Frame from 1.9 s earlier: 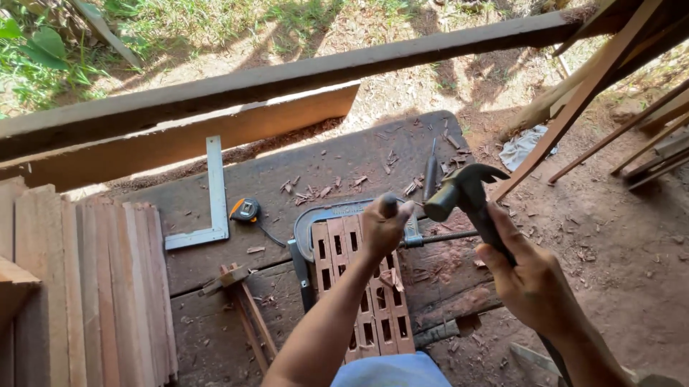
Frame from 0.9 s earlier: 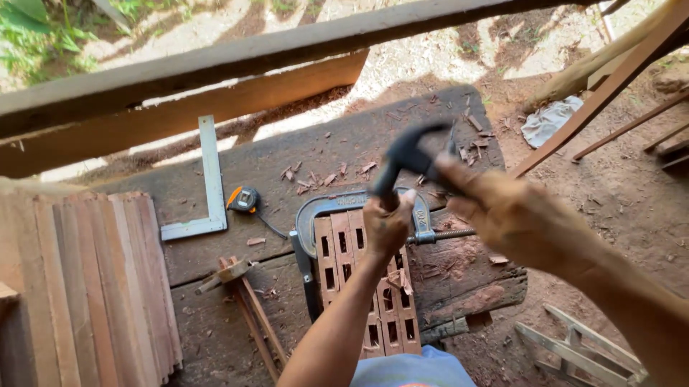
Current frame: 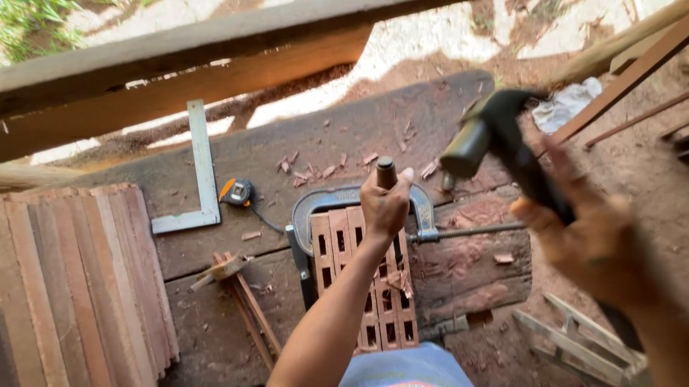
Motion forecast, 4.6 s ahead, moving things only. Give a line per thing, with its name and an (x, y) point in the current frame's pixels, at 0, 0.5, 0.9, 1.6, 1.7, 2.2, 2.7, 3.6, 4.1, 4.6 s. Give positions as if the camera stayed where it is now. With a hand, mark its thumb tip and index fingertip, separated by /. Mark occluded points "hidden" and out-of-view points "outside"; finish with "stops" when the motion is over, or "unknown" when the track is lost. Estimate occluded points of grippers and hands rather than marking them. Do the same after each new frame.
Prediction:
black claw hammer: (535, 183) (447, 140) (468, 188) (546, 336) (553, 356) (514, 384) outside (481, 357) (460, 347) (450, 341)
narrow chisel with brown wooden handle: (386, 188) (393, 188) (404, 255) (403, 242) (400, 255) (391, 303) (405, 316) (410, 245) (413, 328) (379, 307)
left hand: (408, 172)/(400, 181) (412, 176)/(406, 173) (422, 246)/(419, 250) (401, 238)/(417, 220) (423, 266)/(429, 246) (427, 321)/(410, 317) (437, 343)/(415, 330) (434, 247)/(421, 253) (449, 365)/(428, 359) (421, 319)/(413, 303)
right hand: (520, 211)/(537, 134) (457, 156)/(433, 110) (473, 210)/(461, 162) (526, 360)/(552, 316) (532, 372)/(561, 328) outside/(525, 362) outside outside/(493, 351) unknown

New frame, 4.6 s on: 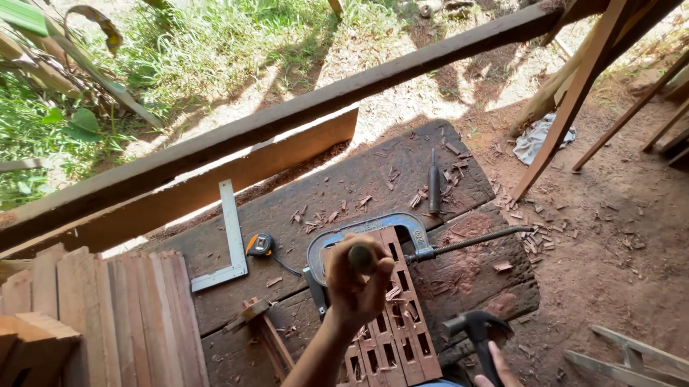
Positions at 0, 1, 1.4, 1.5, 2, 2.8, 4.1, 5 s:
black claw hammer: (487, 357) (425, 340) (425, 345) (424, 346) (424, 345) (429, 354) (431, 358) (460, 309)
narrow chisel with brown wooden handle: (363, 269) (301, 313) stops
wide chisel with dark metal-capped handle: (319, 299) (319, 299) (319, 299) (326, 311) (343, 309) (413, 289) (416, 288) (400, 287)
left hand: (386, 259)/(374, 245) (313, 351)/(324, 337) (327, 334)/(331, 323) (324, 338)/(332, 325) (360, 301)/(346, 275) (421, 279)/(418, 280) (426, 276)/(423, 281) (434, 277)/(428, 273)
right hand: (473, 378)/(484, 342) (429, 364)/(426, 331) (429, 364)/(429, 327) (431, 365)/(430, 328) (431, 368)/(431, 330) (438, 378)/(438, 339) (438, 382)/(439, 342) (484, 340)/(478, 299)

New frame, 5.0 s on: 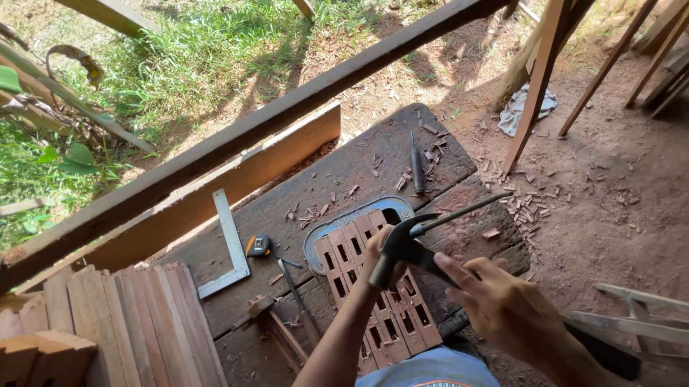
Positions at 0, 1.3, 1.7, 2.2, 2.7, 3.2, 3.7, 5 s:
black claw hammer: (433, 266) (436, 263) (446, 273) (481, 270) (473, 263) (463, 251) (449, 240) (438, 267)
wide chisel with dark metal-capped handle: (381, 256) hidden (385, 270) (373, 237) (375, 235) (372, 234) (366, 233) hidden
left hand: (413, 244)/(409, 241) (416, 246)/(415, 237) (411, 263)/(411, 262) (388, 224)/(384, 228) (391, 225)/(387, 232) (394, 227)/(391, 235) (390, 227)/(387, 235) (415, 251)/(414, 250)
right hand: (458, 292)/(448, 254) (450, 290)/(441, 253) (460, 304)/(454, 264) (485, 303)/(487, 260) (481, 295)/(478, 255) (468, 281)/(465, 239) (458, 271)/(451, 231) (454, 292)/(437, 258)

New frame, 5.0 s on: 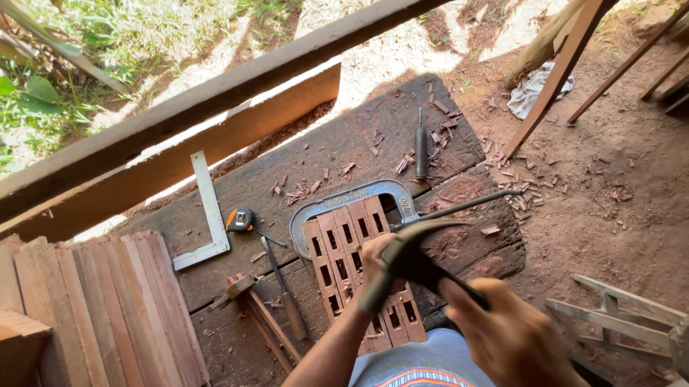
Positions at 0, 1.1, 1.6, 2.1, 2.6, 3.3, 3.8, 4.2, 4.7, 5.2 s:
black claw hammer: (444, 283) (484, 288) (476, 288) (438, 274) (457, 283) (444, 276) (477, 276) (463, 281) (452, 300) (435, 293)
wide chisel with dark metal-capped handle: hidden (373, 262) (380, 263) (372, 253) (381, 248) (368, 261) (371, 255) (381, 255) (382, 254) hidden
left hand: (415, 252)/(413, 250) (399, 252)/(394, 260) (405, 252)/(400, 259) (402, 245)/(399, 243) (410, 240)/(404, 238) (392, 252)/(391, 256) (395, 243)/(392, 251) (410, 249)/(402, 249) (412, 246)/(405, 251) (414, 274)/(412, 270)
right hand: (457, 311)/(445, 275) (495, 330)/(496, 286) (488, 329)/(485, 285) (445, 299)/(433, 260) (460, 311)/(457, 277) (459, 309)/(455, 266) (483, 311)/(488, 265) (475, 324)/(476, 284) (460, 329)/(454, 293) (456, 328)/(446, 285)

